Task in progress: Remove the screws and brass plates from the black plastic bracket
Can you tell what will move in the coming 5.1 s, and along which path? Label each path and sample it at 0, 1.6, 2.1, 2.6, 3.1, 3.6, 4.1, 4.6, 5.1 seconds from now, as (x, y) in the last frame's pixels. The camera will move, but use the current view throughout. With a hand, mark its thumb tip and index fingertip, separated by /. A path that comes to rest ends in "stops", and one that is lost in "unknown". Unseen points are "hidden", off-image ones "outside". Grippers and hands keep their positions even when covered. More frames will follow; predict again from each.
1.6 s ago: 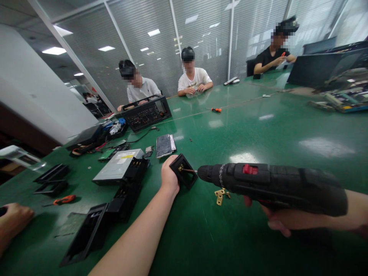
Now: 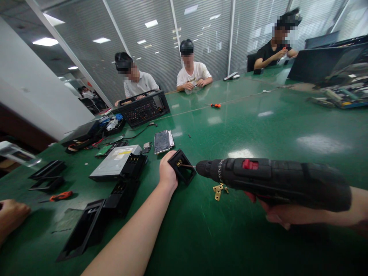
right hand: (268, 222)/(254, 204) (267, 219)/(253, 202) (267, 222)/(251, 204) (266, 221)/(252, 204) (266, 223)/(253, 205) (263, 220)/(252, 204) (264, 220)/(252, 205) (265, 220)/(259, 211) (265, 222)/(268, 222)

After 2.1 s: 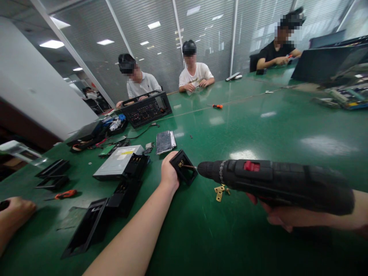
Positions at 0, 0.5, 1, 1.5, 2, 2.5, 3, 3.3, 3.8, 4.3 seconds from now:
right hand: (269, 224)/(253, 206) (267, 223)/(253, 205) (268, 225)/(255, 206) (265, 222)/(253, 206) (266, 222)/(253, 207) (266, 223)/(261, 213) (267, 224)/(270, 224) (268, 225)/(256, 214) (269, 224)/(256, 210) (269, 226)/(254, 208)

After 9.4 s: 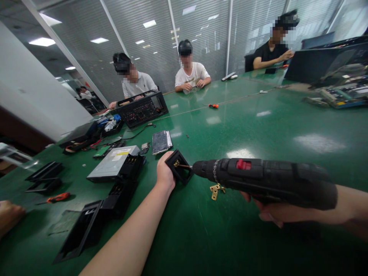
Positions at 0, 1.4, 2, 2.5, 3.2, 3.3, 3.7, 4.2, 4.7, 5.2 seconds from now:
black cordless drill: (265, 182) (266, 183) (261, 181) (257, 181) (251, 182) (251, 184) (254, 182) (259, 182) (259, 183) (259, 180)
right hand: (261, 221)/(251, 210) (263, 222)/(252, 210) (267, 227)/(249, 206) (265, 228)/(246, 204) (263, 231)/(243, 204) (267, 236)/(244, 204) (260, 229)/(243, 206) (266, 228)/(245, 203) (264, 226)/(243, 205) (261, 224)/(245, 203)

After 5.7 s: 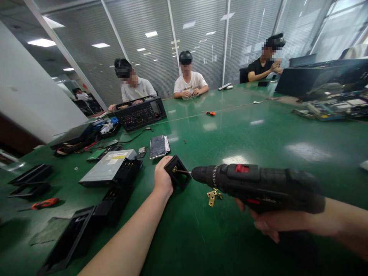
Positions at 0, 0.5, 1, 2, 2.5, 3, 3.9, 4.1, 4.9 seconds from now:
black cordless drill: (260, 189) (262, 190) (261, 188) (257, 187) (263, 189) (272, 205) (270, 192) stops
right hand: (259, 232)/(241, 213) (258, 233)/(242, 215) (259, 233)/(243, 214) (256, 232)/(235, 212) (261, 229)/(239, 210) (262, 238)/(261, 228) (259, 233)/(248, 216) stops

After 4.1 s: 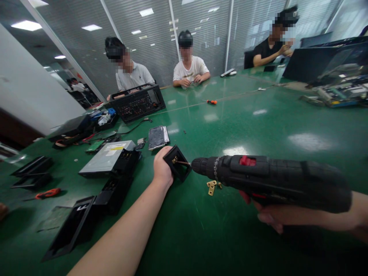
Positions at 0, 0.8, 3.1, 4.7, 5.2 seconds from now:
black cordless drill: (272, 182) (271, 183) (263, 180) hidden hidden

